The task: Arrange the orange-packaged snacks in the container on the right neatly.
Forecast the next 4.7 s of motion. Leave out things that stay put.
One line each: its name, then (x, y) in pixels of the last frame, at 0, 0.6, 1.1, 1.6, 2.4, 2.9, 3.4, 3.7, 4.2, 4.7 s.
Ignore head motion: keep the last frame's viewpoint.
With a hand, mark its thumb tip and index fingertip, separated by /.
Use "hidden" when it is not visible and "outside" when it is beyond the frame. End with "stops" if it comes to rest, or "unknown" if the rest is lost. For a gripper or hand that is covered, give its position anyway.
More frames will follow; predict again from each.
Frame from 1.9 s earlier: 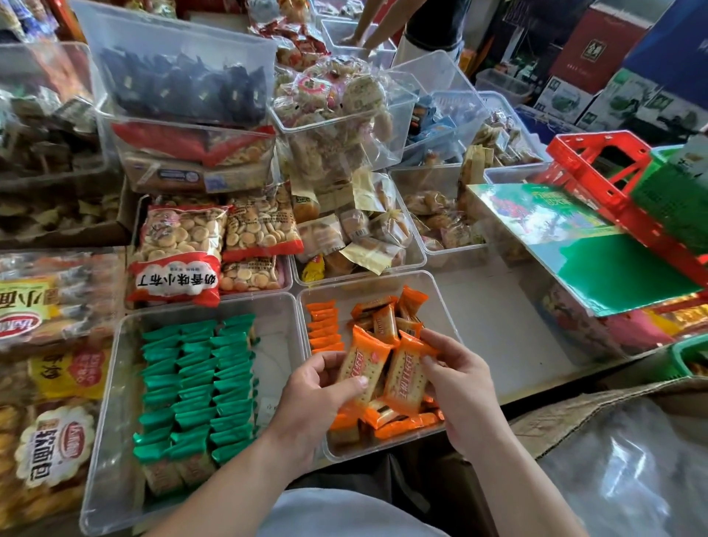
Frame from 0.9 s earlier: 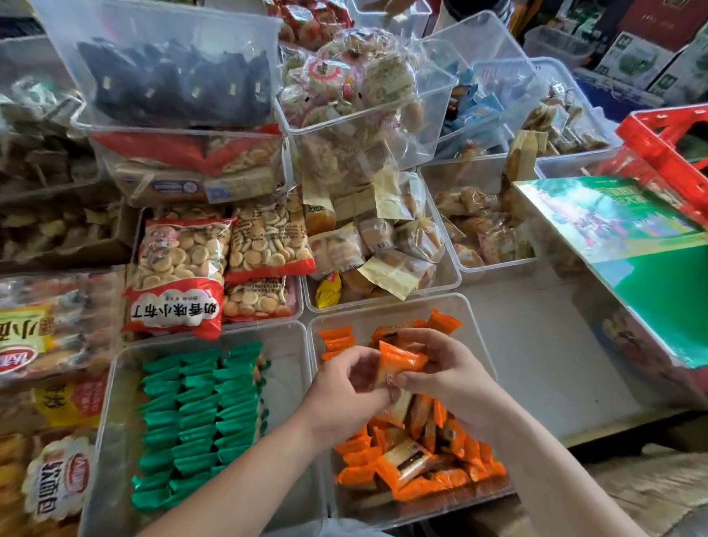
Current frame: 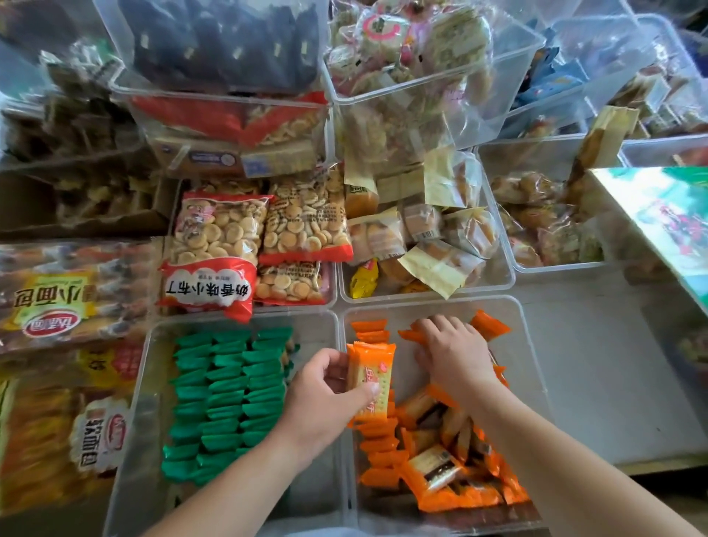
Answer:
orange cracker packet: (373, 380) (399, 392) (420, 407) (434, 348) (406, 338) stops
orange cracker packet: (358, 371) (386, 384) (433, 387) (441, 329) (405, 324) stops
orange cracker packet: hidden hidden hidden (502, 437) (502, 437) (502, 437) (503, 441) (531, 431) (560, 478) (522, 466)
left hand: (377, 387)/(359, 365) (406, 401)/(389, 374) (430, 419)/(416, 386) (377, 369)/(367, 329) (385, 386)/(384, 360) (449, 408)/(444, 381) (463, 423)/(448, 368) (466, 445)/(447, 412) (456, 468)/(446, 444) (476, 500)/(450, 472)
right hand: (426, 354)/(424, 334) (489, 485)/(470, 446) (433, 388)/(419, 349) (440, 355)/(434, 322) (411, 342)/(418, 319) (482, 366)/(480, 357) (501, 452)/(489, 400) (501, 430)/(531, 405) (550, 439)/(560, 441) (514, 462)/(528, 444)

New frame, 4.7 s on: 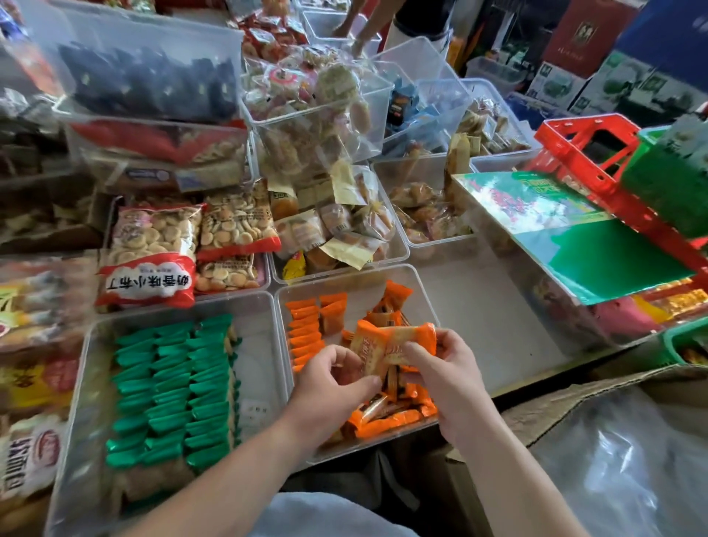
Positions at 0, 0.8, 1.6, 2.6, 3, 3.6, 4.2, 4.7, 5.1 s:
orange cracker packet: (407, 344) (392, 370) (359, 352) (335, 311) stops
orange cracker packet: (368, 352) (374, 403) (363, 390) (337, 326) stops
orange cracker packet: hidden hidden hidden (342, 346) (342, 346) (370, 345) (370, 344) (364, 330) (367, 327)
left hand: (381, 378)/(362, 366) (367, 406)/(353, 333) (358, 385)/(359, 344) (305, 331)/(304, 314) (326, 338)/(328, 324) (386, 354)/(361, 325) (374, 364)/(367, 333) (360, 338)/(349, 304) (355, 340)/(359, 324)
right hand: (403, 345)/(412, 334) (392, 369)/(392, 352) (363, 368)/(367, 339) (344, 327)/(338, 300) (351, 322)/(353, 301) (408, 330)/(405, 328) (402, 313)/(397, 310) (375, 318)/(378, 305) (373, 312)/(375, 298)

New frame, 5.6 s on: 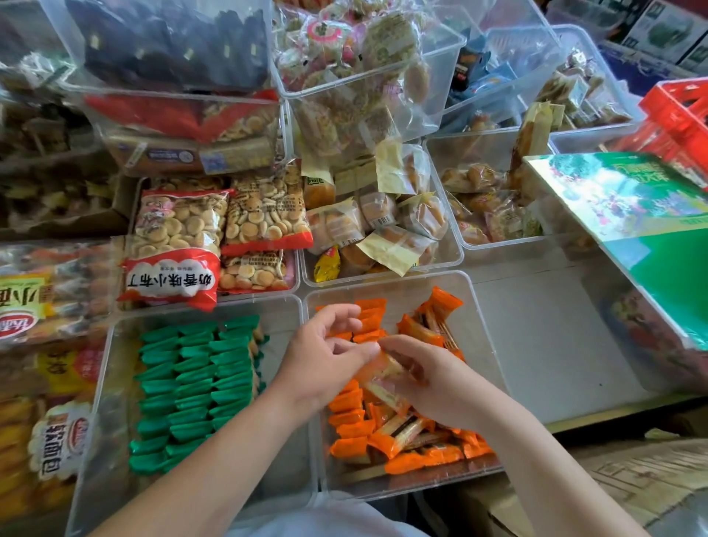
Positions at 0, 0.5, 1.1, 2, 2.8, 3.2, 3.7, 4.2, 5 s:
orange cracker packet: (384, 380) (377, 352) (372, 357) stops
orange cracker packet: hidden hidden (405, 338) (423, 408) (479, 403) (476, 401) (465, 411) (466, 401) (406, 398)
orange cracker packet: hidden hidden hidden hidden (408, 365) (412, 382) (396, 389) (412, 399) (400, 409)
left hand: (374, 343)/(360, 308) (330, 351)/(316, 318) (362, 380)/(369, 360) (424, 408)/(430, 388) (409, 375)/(414, 346) (419, 386)/(417, 385) (379, 382)/(374, 358) (392, 419)/(381, 384) (403, 411)/(390, 362)
right hand: (384, 380)/(374, 346) (386, 354)/(379, 337) (401, 338)/(409, 321) (454, 386)/(449, 372) (498, 389)/(503, 387) (492, 383)/(498, 381) (488, 392)/(490, 383) (481, 404)/(480, 390) (415, 422)/(424, 389)

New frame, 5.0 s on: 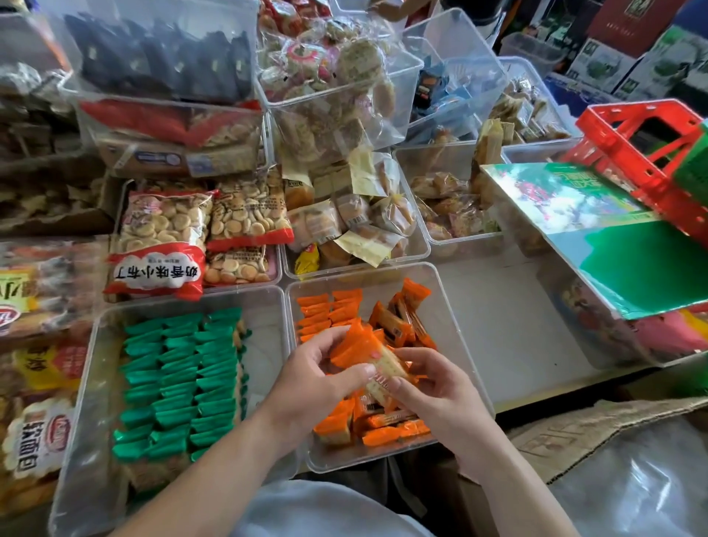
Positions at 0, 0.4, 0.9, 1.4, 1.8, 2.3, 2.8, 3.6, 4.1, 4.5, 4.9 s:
orange cracker packet: (378, 360) (299, 309) (300, 336) (311, 340) (295, 323) (293, 331) (291, 345) (299, 351) (355, 330) (366, 343) hidden
orange cracker packet: (374, 370) (316, 333) (317, 357) (324, 362) (315, 343) (313, 352) (311, 364) (318, 373) (362, 349) (366, 358) (362, 367)
orange cracker packet: hidden hidden hidden (370, 386) (358, 401) (355, 397) (351, 405) (362, 400) (388, 357) (396, 341) (394, 338)
orange cracker packet: hidden hidden hidden hidden hidden hidden hidden (375, 397) (405, 356) (413, 351) (412, 351)
left hand: (376, 369)/(364, 330) (317, 333)/(308, 307) (314, 363)/(308, 335) (325, 367)/(318, 336) (313, 348)/(303, 320) (311, 356)/(302, 326) (311, 370)/(302, 340) (316, 375)/(306, 346) (367, 355)/(362, 331) (356, 359)/(357, 337) (349, 353)/(361, 338)
right hand: (386, 379)/(394, 354) (404, 347)/(404, 342) (364, 398)/(344, 372) (376, 403)/(358, 369) (376, 403)/(347, 366) (370, 403)/(342, 357) (334, 438)/(336, 365) (378, 402)/(361, 371) (409, 364)/(396, 334) (414, 358)/(413, 330) (409, 362)/(412, 337)

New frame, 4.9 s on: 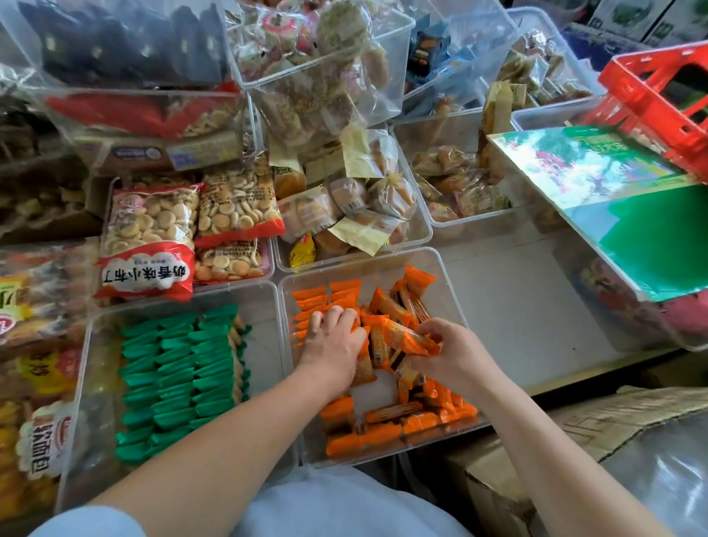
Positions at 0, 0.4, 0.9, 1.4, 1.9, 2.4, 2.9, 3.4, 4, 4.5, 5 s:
orange cracker packet: (363, 361) (359, 355) (355, 347) stops
orange cracker packet: (392, 333) (387, 345) (351, 372) (348, 387) (343, 377) (361, 414) (370, 371) (361, 385) stops
orange cracker packet: (413, 344) (401, 322) (426, 352) (398, 347) (388, 375) (377, 375) (366, 350) (363, 362) stops
orange cracker packet: (393, 413) (393, 413) (393, 413) (393, 413) (393, 413) (393, 413) (393, 413) (393, 413) (375, 413) (383, 390) (404, 381)
left hand: (348, 348)/(360, 332) (400, 365)/(388, 336) (363, 391)/(329, 376) (355, 413)/(341, 356) (346, 384)/(326, 376) (371, 429)/(351, 390) (325, 386)/(321, 358) (352, 423)/(359, 411) (337, 422)/(346, 408) (369, 406)/(363, 383) (384, 420)/(392, 413)
right hand: (409, 357)/(413, 330) (399, 355)/(420, 341) (422, 351)/(425, 340) (401, 351)/(403, 348) (386, 371)/(392, 363) (367, 395)/(378, 371) (377, 375)/(369, 344) (388, 373)/(381, 351) (366, 421)/(367, 414) (389, 359)/(383, 366) (408, 369)/(415, 359)

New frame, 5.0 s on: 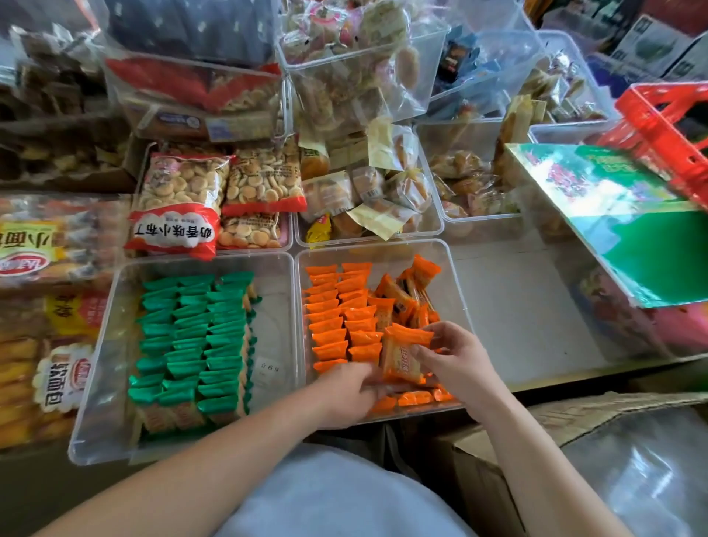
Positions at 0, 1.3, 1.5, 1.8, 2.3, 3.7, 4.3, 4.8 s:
orange cracker packet: (405, 354) (378, 360) (377, 345) (369, 363) (370, 349) hidden hidden hidden
orange cracker packet: (382, 402) (368, 372) (379, 373) (376, 385) (372, 377) hidden hidden hidden
orange cracker packet: (394, 293) (394, 293) (394, 293) (394, 293) (394, 293) (404, 288) (413, 283) (413, 283)
left hand: (383, 388)/(390, 384) (370, 347)/(357, 320) (367, 346)/(364, 330) (326, 379)/(339, 386) (361, 355)/(363, 349) (416, 295)/(390, 270) (441, 292)/(411, 265) (417, 294)/(414, 265)
right hand: (410, 343)/(418, 334) (368, 351)/(368, 320) (388, 361)/(376, 333) (381, 378)/(374, 366) (377, 377)/(377, 354) (459, 278)/(464, 269) (464, 283)/(468, 271) (470, 281)/(477, 270)

